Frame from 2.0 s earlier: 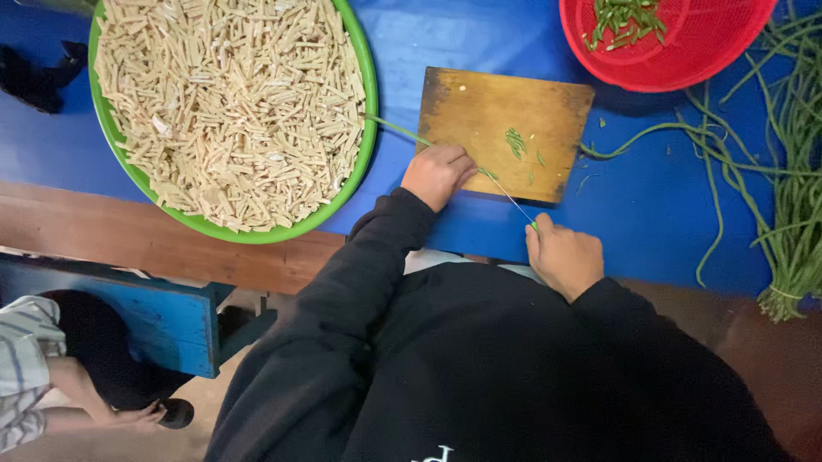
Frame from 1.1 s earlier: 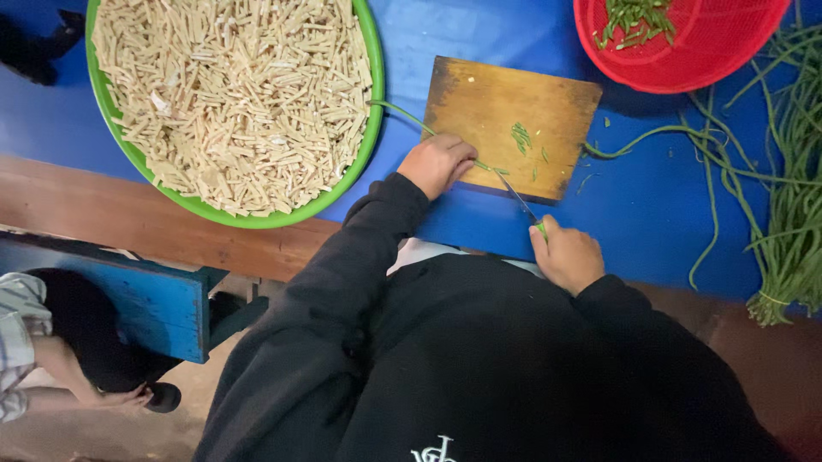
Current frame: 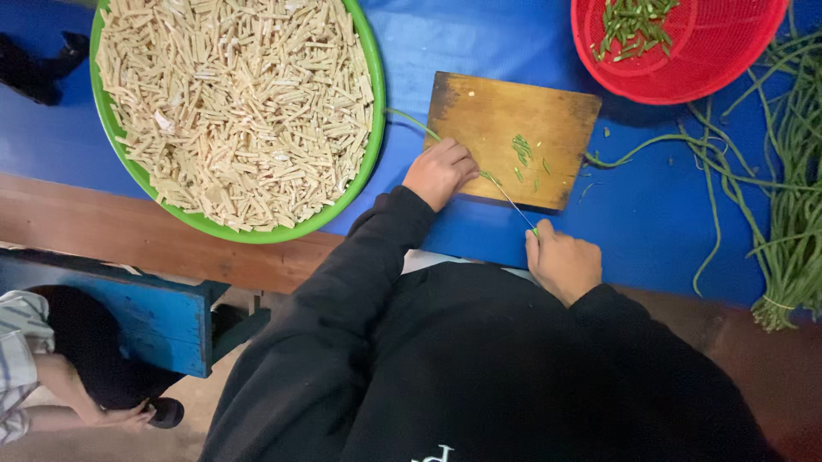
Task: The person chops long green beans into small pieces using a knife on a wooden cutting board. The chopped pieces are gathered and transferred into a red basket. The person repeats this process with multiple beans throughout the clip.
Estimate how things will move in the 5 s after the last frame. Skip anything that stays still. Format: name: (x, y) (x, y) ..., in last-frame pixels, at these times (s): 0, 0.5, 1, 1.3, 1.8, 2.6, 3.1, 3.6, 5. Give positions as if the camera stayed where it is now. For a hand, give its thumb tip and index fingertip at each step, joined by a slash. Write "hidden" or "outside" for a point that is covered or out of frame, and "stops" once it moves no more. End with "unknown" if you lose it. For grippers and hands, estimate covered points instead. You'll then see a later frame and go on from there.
green-handled knife: (521, 214) (507, 198) (532, 219) (533, 207) (521, 216) (502, 197) (534, 219) (525, 219) (525, 214)
long green bean: (437, 137) (437, 130) (437, 129) (446, 137) (444, 137) (442, 136) (446, 137) (449, 143) (451, 145)
right hand: (529, 234)/(544, 239) (511, 218)/(528, 219) (538, 239)/(552, 243) (537, 231)/(551, 234) (527, 237)/(544, 242) (509, 219)/(524, 222) (537, 237)/(549, 241) (531, 237)/(547, 243) (530, 233)/(543, 238)

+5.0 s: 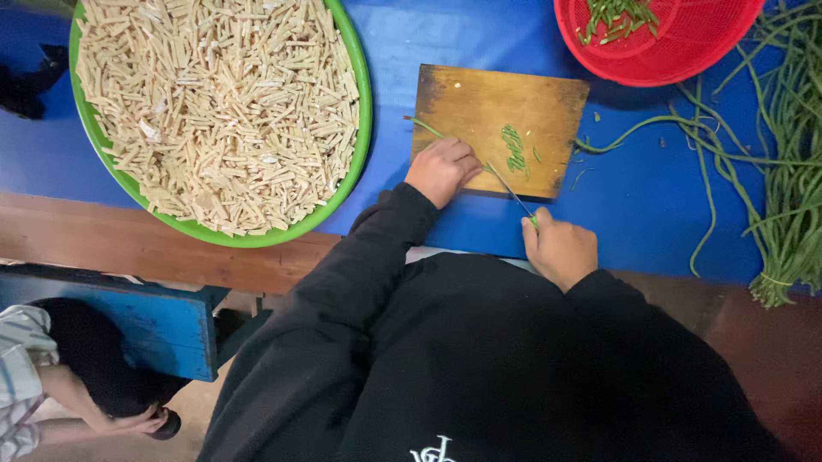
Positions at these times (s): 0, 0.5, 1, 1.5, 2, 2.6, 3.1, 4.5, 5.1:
green-handled knife: (520, 203) (518, 204) (501, 189) (531, 203) (519, 205) (517, 206) (506, 192) (514, 208) (508, 205)
long green bean: (442, 137) (445, 140) (445, 139) (447, 142) (454, 152) (455, 152) (454, 151) (472, 165) (472, 164)
right hand: (526, 222)/(540, 226) (523, 223)/(539, 227) (509, 208)/(525, 213) (530, 219)/(542, 221) (524, 223)/(541, 229) (522, 223)/(538, 231) (510, 209)/(529, 214) (518, 224)/(535, 230) (512, 223)/(529, 230)

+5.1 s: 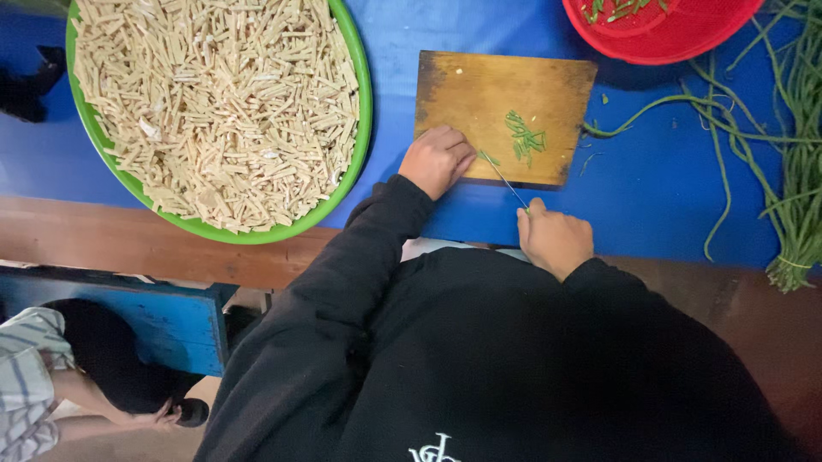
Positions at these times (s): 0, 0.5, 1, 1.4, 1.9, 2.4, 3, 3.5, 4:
green-handled knife: (515, 194) (526, 200) (524, 194) (522, 193) (521, 192) (503, 177) (527, 192) (522, 194) (520, 194)
right hand: (519, 212)/(537, 218) (529, 218)/(547, 221) (528, 210)/(543, 214) (526, 211)/(543, 214) (526, 209)/(542, 214) (509, 196)/(527, 195) (530, 211)/(543, 212) stops

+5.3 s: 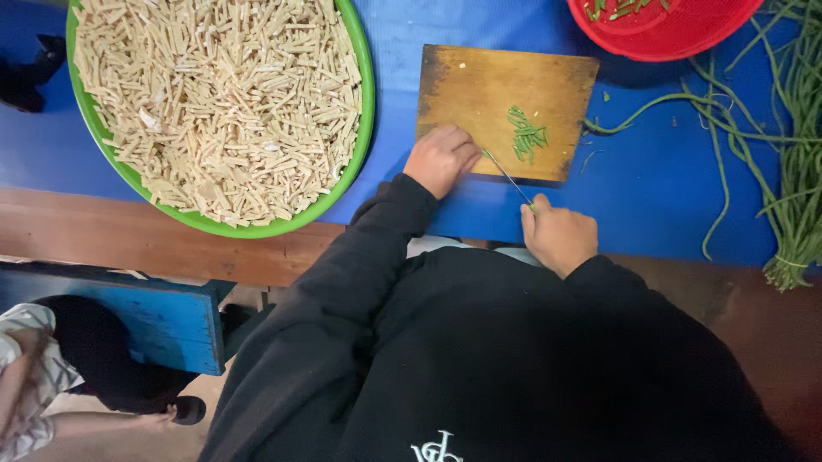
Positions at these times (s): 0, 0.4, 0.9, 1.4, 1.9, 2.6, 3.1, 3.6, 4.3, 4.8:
green-handled knife: (519, 190) (520, 189) (516, 189) (519, 189) (509, 173) (520, 188) (521, 190) (516, 185) (526, 196) (615, 186)
long green bean: (480, 150) (481, 148) (481, 149) (482, 148) (481, 146) (483, 150) (484, 150) (482, 149) (477, 147) (505, 167)
left hand: (475, 157)/(473, 152) (472, 149)/(470, 144) (473, 150)/(469, 146) (472, 150)/(469, 147) (471, 150)/(469, 146) (479, 158)/(477, 154) (477, 156)/(475, 153) (477, 157)/(475, 152) (468, 151)/(466, 149) (501, 166)/(506, 162)
right hand: (523, 208)/(540, 213) (525, 208)/(542, 213) (521, 207)/(538, 212) (524, 207)/(540, 214) (513, 189)/(532, 196) (525, 205)/(540, 211) (524, 207)/(541, 212) (521, 203)/(538, 209) (530, 210)/(543, 217) (604, 205)/(605, 219)

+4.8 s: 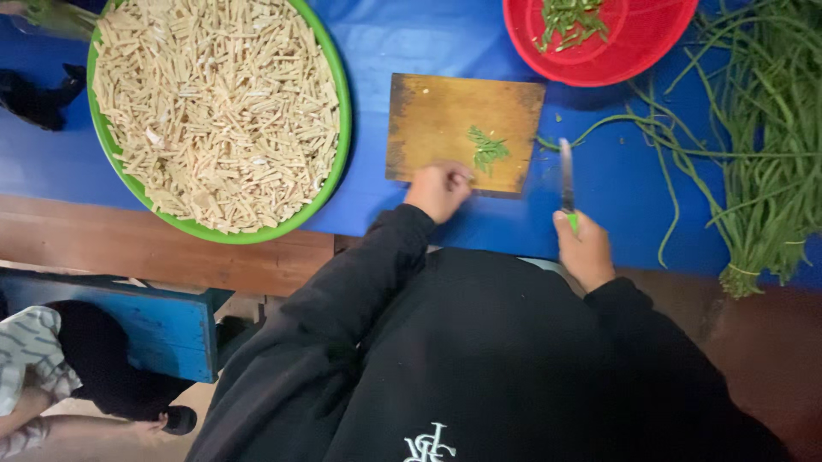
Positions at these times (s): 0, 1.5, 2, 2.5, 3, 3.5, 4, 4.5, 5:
green-handled knife: (568, 196) (652, 193) (705, 227) (739, 238) (784, 229) (665, 132) (526, 174) (452, 149) (490, 191)
long green bean: (629, 117) (609, 176) (607, 186) (642, 190) (742, 148) (571, 182) (411, 224) (439, 186) (448, 157)
left hand: (461, 180)/(466, 177) (583, 201)/(585, 181) (553, 193)/(564, 177) (605, 162)/(601, 160) (798, 166)/(767, 170) (630, 234)/(621, 233) (344, 253)/(329, 259) (425, 190)/(433, 184) (434, 172)/(436, 163)
right hand: (557, 213)/(562, 228) (626, 219)/(616, 218) (669, 249)/(673, 247) (727, 250)/(734, 238) (752, 234)/(762, 241) (617, 199)/(654, 186) (513, 217)/(502, 219) (440, 194)/(454, 199) (493, 210)/(505, 216)

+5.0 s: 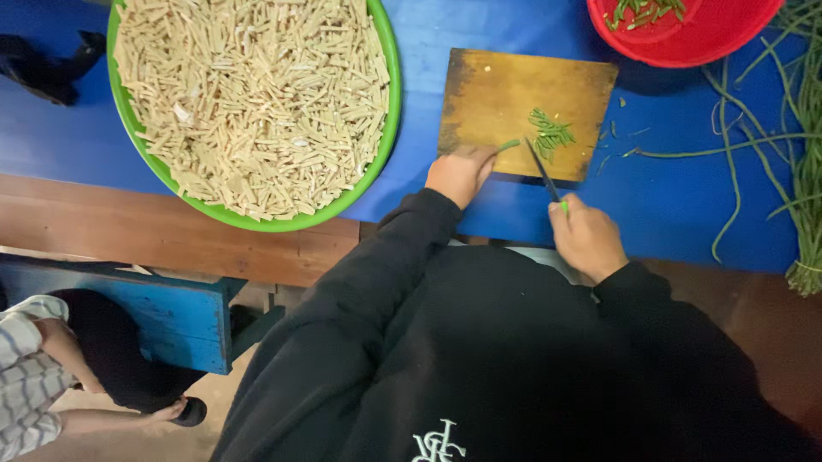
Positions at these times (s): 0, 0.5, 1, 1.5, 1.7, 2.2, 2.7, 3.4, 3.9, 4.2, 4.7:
green-handled knife: (550, 184) (537, 191) (532, 182) (535, 197) (541, 203) (620, 204) (677, 195) (531, 176) (549, 178) (536, 195) (535, 198)
long green bean: (503, 146) (507, 148) (504, 149) (501, 151) (484, 138) (529, 142) (599, 142) (493, 138) (509, 154) stops
left hand: (492, 162)/(493, 152) (493, 162)/(496, 155) (494, 162)/(496, 157) (490, 159)/(487, 157) (478, 142)/(478, 133) (526, 148)/(519, 135) (614, 151)/(613, 128) (482, 143)/(479, 138) (488, 158)/(500, 151) (499, 153)/(496, 153) (497, 153)/(492, 151)
right hand: (554, 205)/(563, 211) (539, 211)/(553, 219) (534, 204)/(547, 210) (537, 219)/(552, 227) (544, 226)/(556, 233) (613, 221)/(612, 231) (661, 216)/(649, 230) (538, 192)/(543, 202) (551, 198)/(557, 204) (540, 212)/(551, 217) (537, 214)/(550, 219)

